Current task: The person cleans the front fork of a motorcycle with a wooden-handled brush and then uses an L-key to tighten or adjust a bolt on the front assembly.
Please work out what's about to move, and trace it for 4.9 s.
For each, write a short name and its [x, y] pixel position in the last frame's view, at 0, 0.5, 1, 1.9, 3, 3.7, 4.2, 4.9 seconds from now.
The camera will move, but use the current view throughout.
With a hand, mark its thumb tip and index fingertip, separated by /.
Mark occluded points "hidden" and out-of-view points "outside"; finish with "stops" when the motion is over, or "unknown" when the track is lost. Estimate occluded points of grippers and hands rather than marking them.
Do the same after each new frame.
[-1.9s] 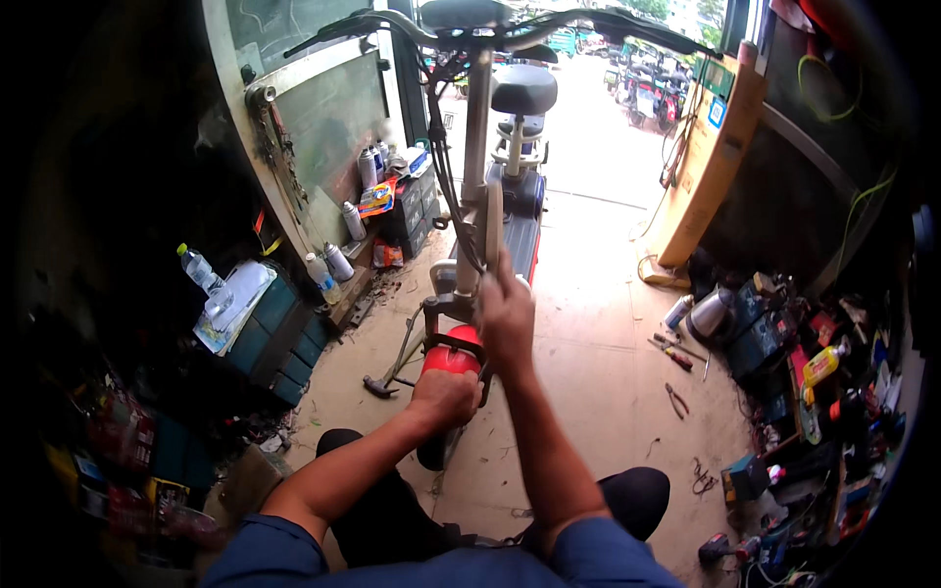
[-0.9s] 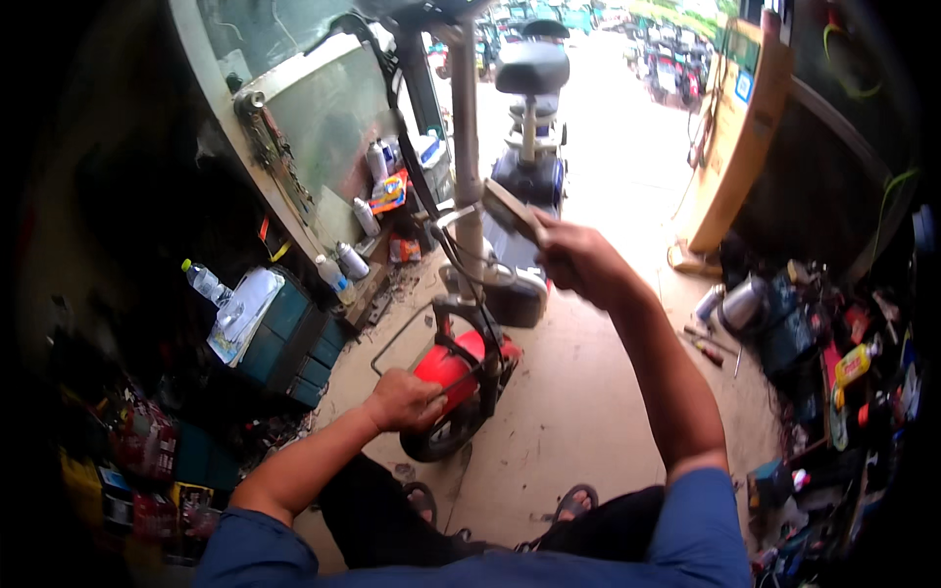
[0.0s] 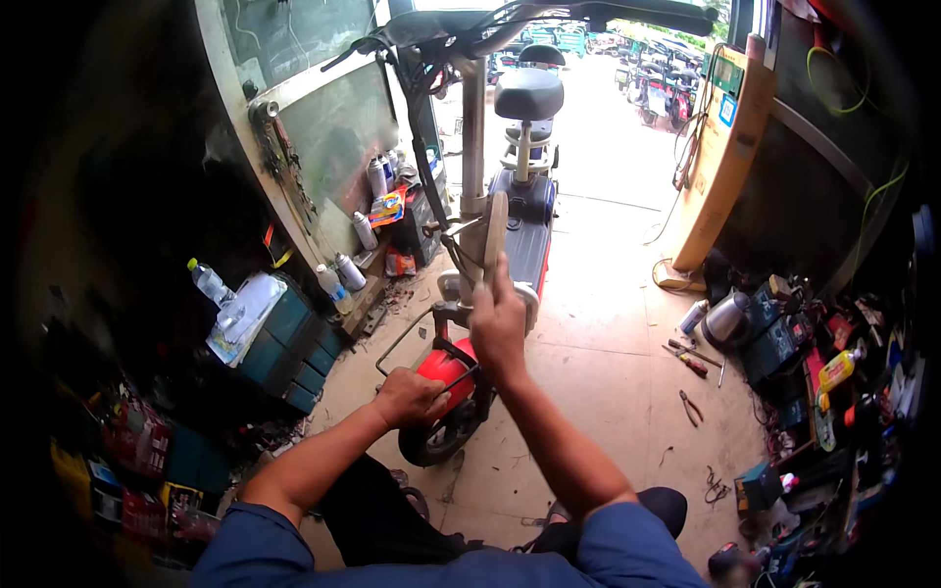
wooden-handled wire brush: [496, 238] [508, 214] [465, 264] [554, 361] [444, 226] [454, 237] [438, 222] [449, 232]
left hand: [446, 397]/[428, 400] [460, 398]/[442, 401] [457, 400]/[441, 401] [537, 415]/[551, 396] [439, 240]/[444, 263] [447, 251]/[445, 224] [449, 239]/[454, 230] [444, 251]/[452, 239]
right hand: [486, 275]/[501, 246] [481, 262]/[502, 239] [453, 305]/[483, 266] [559, 425]/[590, 392] [479, 397]/[481, 385] [479, 400]/[482, 389] [476, 403]/[481, 404] [473, 403]/[479, 405]

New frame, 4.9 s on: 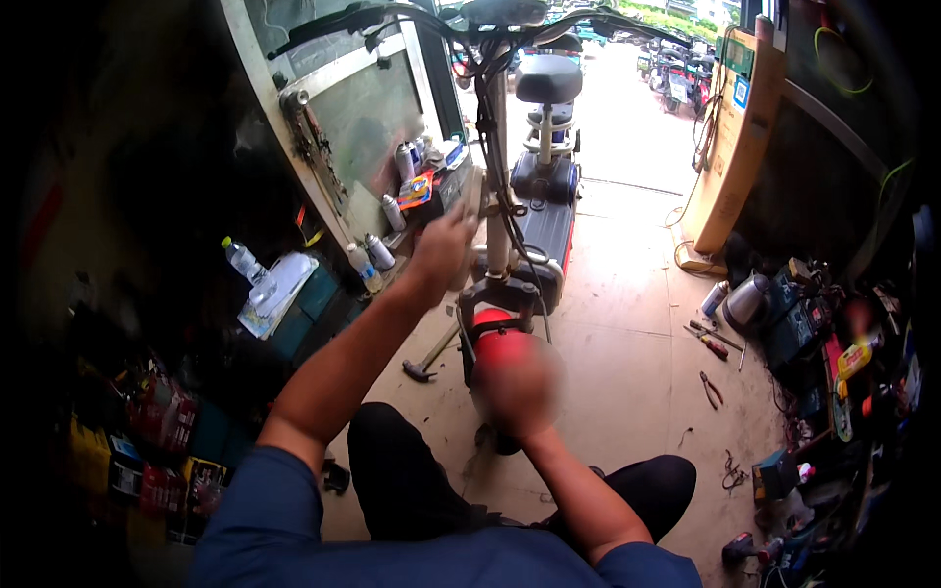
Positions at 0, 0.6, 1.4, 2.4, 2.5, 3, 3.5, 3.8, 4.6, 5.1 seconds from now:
wooden-handled wire brush: [472, 201] [466, 208] [463, 225] [618, 213] [615, 194] [594, 203] [544, 191] [523, 206] [482, 196] [481, 186]
electric scooter with red fender: [497, 247] [498, 247] [504, 242] [492, 233] [497, 224] [496, 219] [502, 241] [508, 241] [510, 238] [523, 234]
left hand: [467, 218]/[475, 209] [455, 217]/[464, 206] [442, 263]/[444, 229] [516, 279]/[502, 253] [534, 249]/[526, 238] [531, 236]/[528, 240] [571, 245]/[562, 220] [571, 250]/[554, 222] [565, 251]/[551, 225] [569, 255]/[555, 230]
right hand: [494, 366]/[500, 369] [499, 365]/[505, 372] [499, 370]/[503, 365] [600, 271]/[603, 264] [591, 252]/[593, 244] [595, 252]/[606, 234] [577, 259]/[582, 213] [568, 249]/[550, 212] [523, 198]/[515, 192] [521, 184]/[506, 182]

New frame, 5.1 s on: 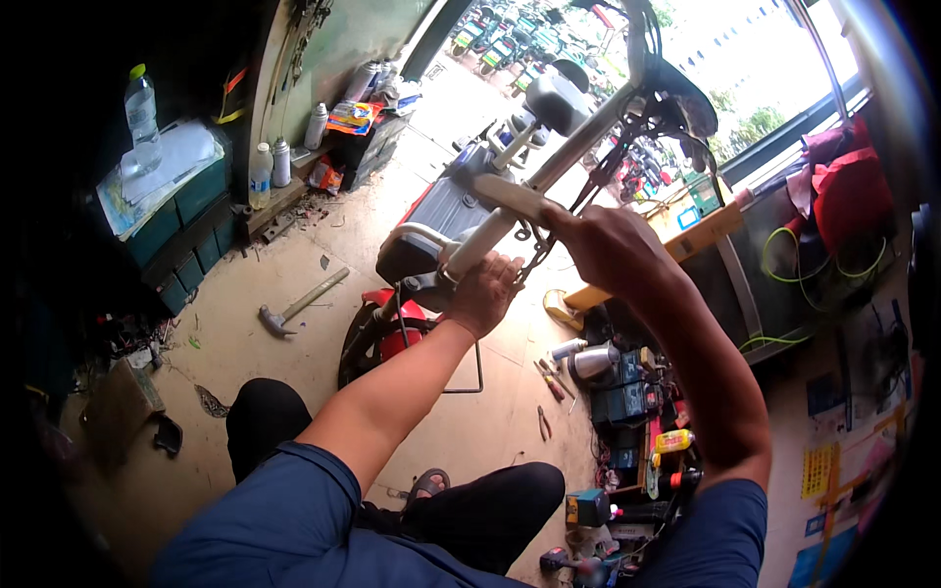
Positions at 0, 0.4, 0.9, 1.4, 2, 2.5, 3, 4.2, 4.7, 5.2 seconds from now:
wooden-handled wire brush: [522, 203] [530, 212] [521, 205] [525, 208] [519, 198] [532, 215] [530, 207] [537, 237] [538, 220] [511, 204]
right hand: [570, 234]/[551, 217] [579, 253]/[560, 228] [561, 251]/[556, 227] [581, 246]/[564, 230] [561, 226]/[550, 218] [565, 254]/[552, 227] [553, 257]/[547, 227] [548, 285]/[551, 252] [551, 281]/[551, 249] [554, 228]/[542, 224]

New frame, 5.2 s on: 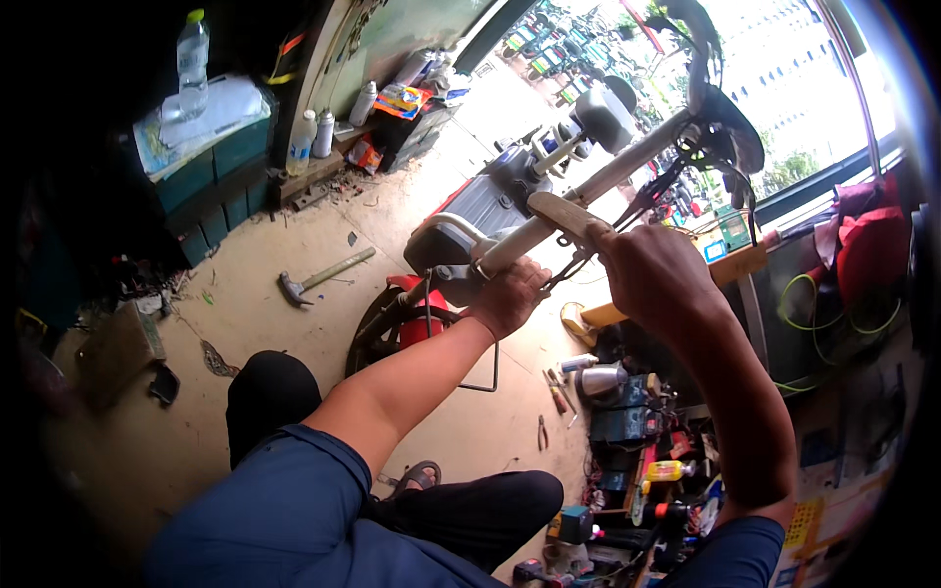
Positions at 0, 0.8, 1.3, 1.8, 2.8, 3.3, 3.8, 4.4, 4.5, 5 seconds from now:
wooden-handled wire brush: [570, 219] [561, 201] [569, 220] [579, 230] [617, 354] [622, 329] [597, 244] [591, 219] [599, 237] [599, 237]
electric scooter with red fender: [513, 247] [541, 264] [525, 251] [523, 258] [523, 251] [541, 252] [524, 238] [530, 242] [521, 242] [484, 237]
left hand: [546, 297]/[550, 280] [558, 307]/[564, 291] [551, 300]/[555, 281] [550, 303]/[553, 285] [580, 275]/[570, 280] [542, 268]/[527, 269] [526, 258]/[501, 251] [520, 264]/[510, 247] [522, 266]/[510, 247] [471, 381]/[464, 354]
right hand: [608, 250]/[597, 245] [599, 236]/[594, 228] [610, 252]/[597, 235] [630, 282]/[620, 258] [602, 388]/[606, 367] [608, 373]/[616, 348] [617, 286]/[615, 260] [610, 259]/[604, 240] [617, 272]/[613, 254] [614, 275]/[611, 256]

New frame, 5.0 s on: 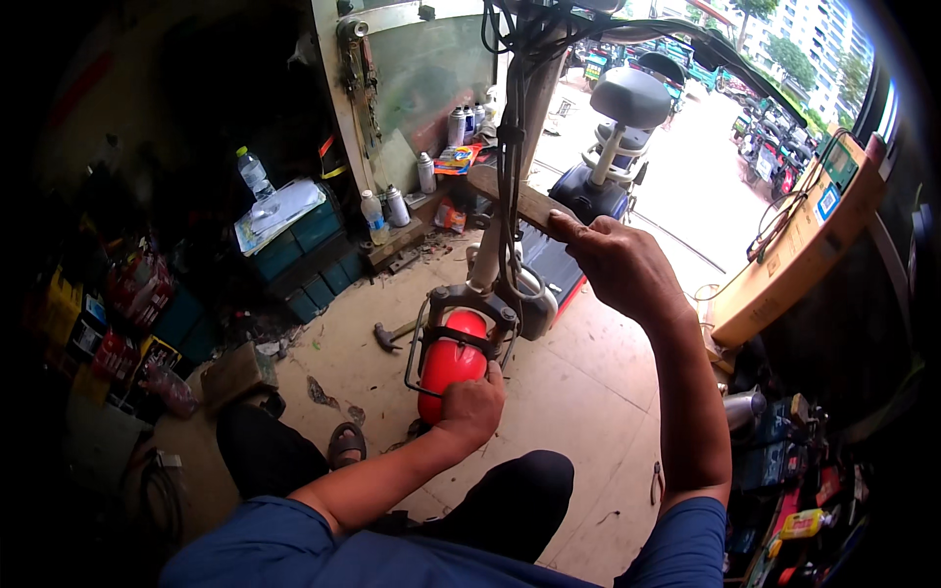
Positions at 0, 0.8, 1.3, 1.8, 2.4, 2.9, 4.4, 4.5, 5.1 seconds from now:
wooden-handled wire brush: [525, 203] [498, 194] [488, 177] [515, 214] [497, 188] [509, 201] [477, 170] [502, 206] [471, 174]
electric scooter with red fender: [490, 253] [493, 237] [506, 236] [500, 240] [504, 239] [506, 242] [504, 237] [497, 243] [505, 244]
left hand: [500, 402]/[489, 373] [485, 250]/[492, 229] [487, 255]/[498, 249] [489, 258]/[496, 259] [491, 257]/[494, 267] [492, 262]/[495, 264] [485, 259]/[491, 256] stops
right hand: [579, 242]/[553, 218] [543, 230]/[525, 214] [541, 224]/[507, 191] [557, 262]/[526, 221] [548, 246]/[517, 207] [540, 258]/[529, 217] [509, 215]/[503, 194] [530, 242]/[520, 218] [501, 217]/[505, 207]

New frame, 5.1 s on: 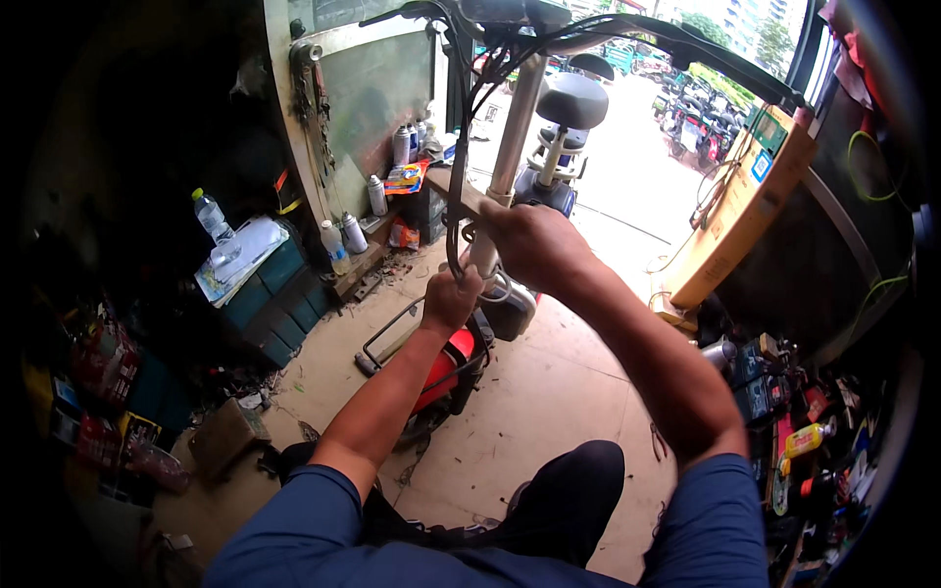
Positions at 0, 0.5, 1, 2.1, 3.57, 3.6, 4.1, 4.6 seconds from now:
wooden-handled wire brush: [462, 194] [484, 231] [474, 199] [505, 230] [516, 212] [519, 213] [524, 242] [516, 211]
left hand: [469, 270]/[471, 263] [466, 275]/[462, 262] [470, 273]/[473, 266] [458, 274]/[458, 268] [472, 273]/[474, 273] [469, 273]/[472, 274] [464, 281]/[463, 282] [467, 274]/[467, 265]
right hand: [498, 230]/[494, 220] [507, 261]/[497, 238] [500, 275]/[502, 230] [545, 269]/[536, 246] [495, 247]/[503, 231] [495, 248]/[502, 231] [543, 257]/[522, 243] [529, 214]/[503, 208]

